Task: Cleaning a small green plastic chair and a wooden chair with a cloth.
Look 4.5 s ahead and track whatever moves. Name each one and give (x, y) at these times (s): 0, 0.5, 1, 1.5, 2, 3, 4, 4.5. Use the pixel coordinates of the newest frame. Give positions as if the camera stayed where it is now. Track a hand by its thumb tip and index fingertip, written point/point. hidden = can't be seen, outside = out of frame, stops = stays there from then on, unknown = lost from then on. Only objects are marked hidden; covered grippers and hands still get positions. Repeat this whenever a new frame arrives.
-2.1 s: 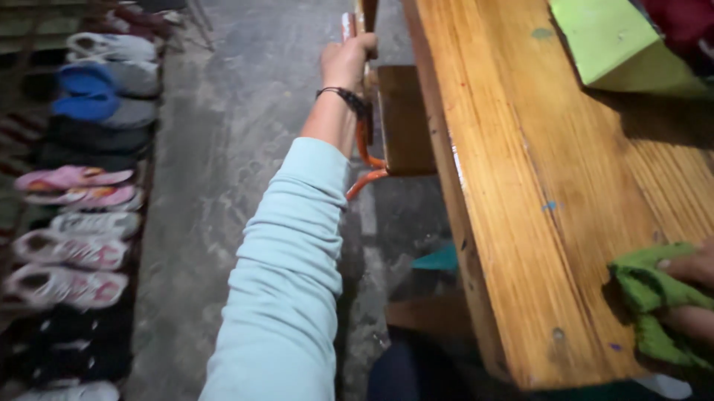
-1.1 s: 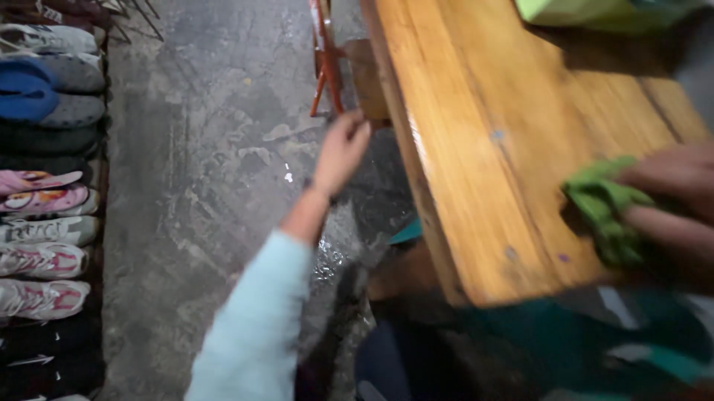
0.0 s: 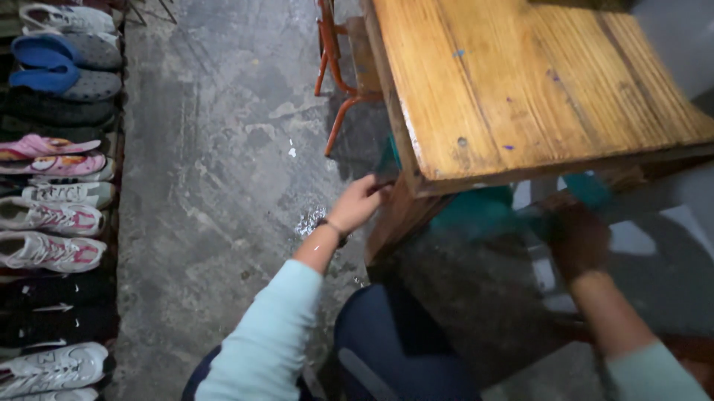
small green plastic chair: (474, 209) (373, 117) (358, 145) (257, 131) (206, 177) (215, 229) (194, 219) (193, 215)
green cloth: hidden hidden (513, 277) (528, 304) (479, 279) (367, 253) (237, 182) (228, 180)
left hand: (386, 191)/(388, 187) (400, 135)/(402, 137) (279, 101)/(286, 112) (123, 115)/(124, 119) (130, 139)/(130, 154) (53, 173)/(66, 183) (70, 192)/(25, 176) (73, 190)/(27, 171)
right hand: (541, 223)/(547, 212) (443, 194)/(447, 176) (522, 273)/(512, 257) (528, 299)/(522, 282) (477, 285)/(475, 271) (376, 261)/(362, 239) (253, 198)/(228, 189) (240, 186)/(221, 173)

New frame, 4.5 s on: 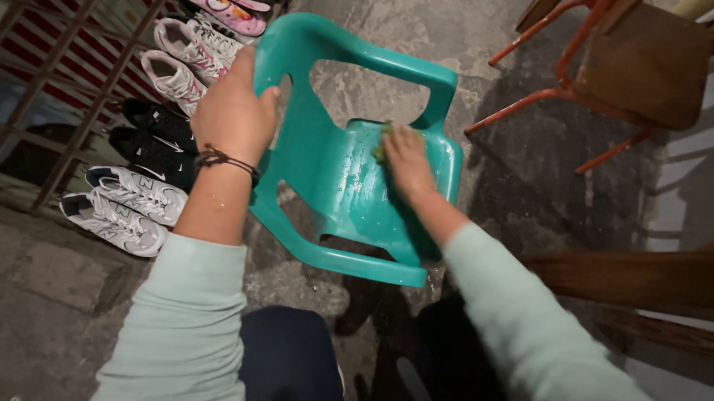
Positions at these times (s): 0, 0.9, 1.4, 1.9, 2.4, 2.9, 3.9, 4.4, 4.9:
small green plastic chair: (344, 169) (350, 167) (343, 177) (350, 171) (352, 183) (355, 181) (348, 183) (345, 189) (347, 191)
green cloth: (386, 145) (342, 203) (352, 150) (328, 160) (270, 154) (268, 54) (462, 84) (392, 190) (406, 303)
left hand: (274, 94)/(247, 49) (276, 94)/(253, 48) (266, 85)/(255, 58) (243, 61)/(252, 69) (226, 53)/(274, 67) (229, 48)/(257, 66) (277, 108)/(251, 63) (277, 111)/(251, 62) (274, 114)/(247, 72)
right hand: (393, 158)/(384, 135) (356, 221)/(333, 195) (350, 155)/(345, 135) (329, 178)/(322, 157) (278, 207)/(251, 157) (276, 103)/(249, 65) (449, 101)/(460, 72) (398, 200)/(384, 188) (422, 336)/(400, 317)

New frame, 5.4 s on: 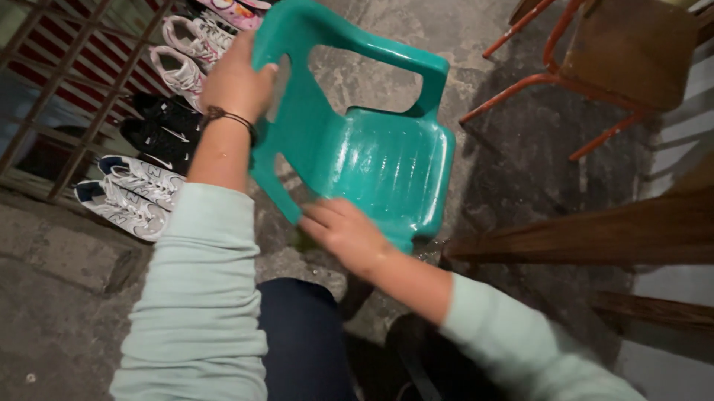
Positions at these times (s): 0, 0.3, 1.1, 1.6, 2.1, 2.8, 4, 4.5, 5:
green cloth: (306, 234) (372, 227) (326, 175) (329, 177) (357, 119) (455, 57) (414, 40) (441, 82) (428, 35)
left hand: (275, 71)/(251, 34) (274, 70)/(249, 32) (277, 68)/(249, 25) (277, 71)/(250, 26) (277, 68)/(248, 19) (276, 71)/(249, 27) (279, 70)/(254, 27) (280, 72)/(258, 28) (277, 74)/(251, 30)
right hand: (317, 239)/(301, 219) (382, 259)/(357, 236) (341, 188)/(324, 175) (336, 197)/(324, 182) (362, 137)/(353, 124) (446, 72)/(444, 49) (400, 64)/(404, 34) (445, 87)/(459, 69) (437, 46)/(432, 12)

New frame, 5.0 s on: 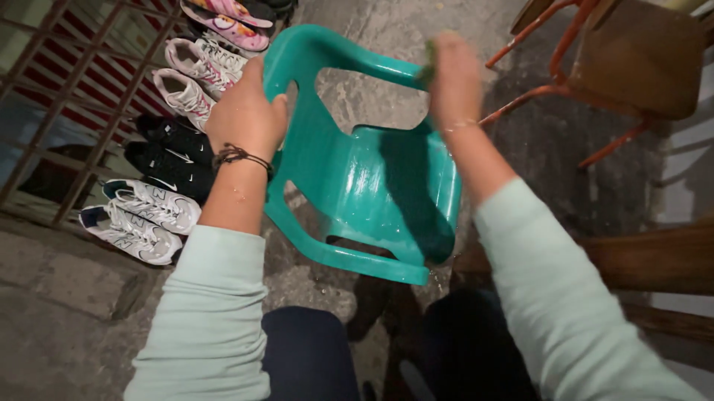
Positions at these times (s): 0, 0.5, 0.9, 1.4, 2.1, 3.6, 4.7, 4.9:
green cloth: (431, 61) (347, 29) (458, 72) (351, 59) (282, 43) outside (315, 217) (351, 248)
left hand: (282, 101)/(257, 59) (282, 96)/(257, 51) (282, 98)/(257, 56) (282, 94)/(258, 56) (285, 92)/(267, 57) (286, 166)/(282, 137) (294, 164)/(288, 127) (293, 168)/(288, 129)
right hand: (439, 71)/(435, 40) (356, 59)/(350, 23) (441, 89)/(446, 69) (359, 65)/(362, 27) (295, 77)/(272, 50) (338, 45)/outside (363, 244)/(327, 233) (377, 282)/(359, 276)

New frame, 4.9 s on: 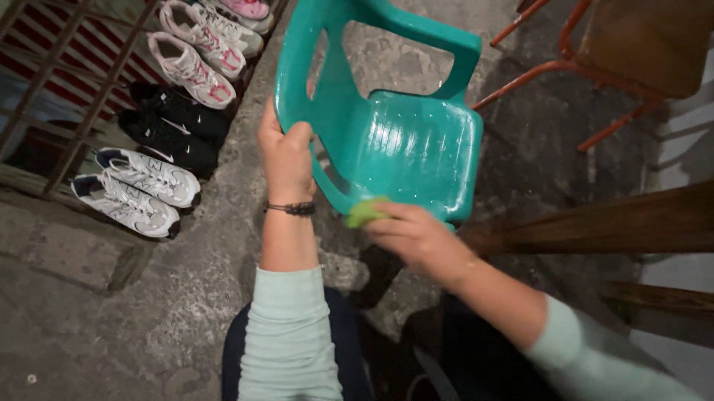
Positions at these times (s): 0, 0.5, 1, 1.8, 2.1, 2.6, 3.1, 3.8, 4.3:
small green plastic chair: (370, 120) (370, 120) (370, 121) (367, 119) (367, 120) (369, 124) (378, 122) (382, 127) (388, 124)
green cloth: (366, 213) (350, 201) (348, 211) (344, 203) (359, 220) (436, 238) (429, 229) (470, 225) (468, 241)
left hand: (307, 125)/(302, 81) (306, 124)/(302, 83) (306, 124)/(303, 81) (308, 125)/(311, 92) (308, 123)/(309, 88) (307, 125)/(307, 84) (310, 121)/(309, 82) (314, 123)/(314, 88) (316, 121)/(319, 87)
right hand: (392, 248)/(374, 241) (369, 229)/(351, 213) (368, 244)/(358, 232) (360, 217)/(349, 195) (369, 226)/(364, 205) (434, 253)/(432, 232) (431, 244)/(432, 220) (467, 233)/(474, 225) (464, 255)/(474, 238)

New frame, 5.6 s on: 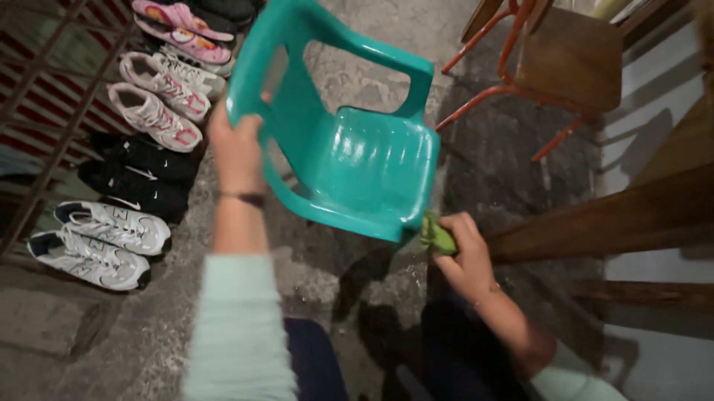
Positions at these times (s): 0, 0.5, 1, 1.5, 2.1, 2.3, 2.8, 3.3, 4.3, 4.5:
small green plastic chair: (332, 136) (314, 129) (307, 127) (309, 129) (298, 117) (301, 121) (304, 126) (305, 129) (307, 133) (308, 135)
green cloth: (436, 235) (406, 178) (331, 216) (312, 208) (310, 125) (287, 164) (325, 213) (336, 228) (336, 223) (329, 244)
left hand: (258, 119)/(254, 86) (306, 172)/(277, 140) (294, 162)/(267, 140) (283, 171)/(265, 139) (278, 171)/(265, 134) (279, 172)/(264, 134) (275, 172)/(261, 134) (275, 173)/(263, 140) stops
right hand: (438, 252)/(441, 226) (414, 192)/(404, 165) (351, 223)/(323, 211) (313, 200)/(298, 195) (318, 133)/(310, 119) (301, 168)/(284, 155) (345, 209)/(317, 207) (353, 231)/(329, 210) (349, 217)/(343, 217) (333, 262)/(324, 251)

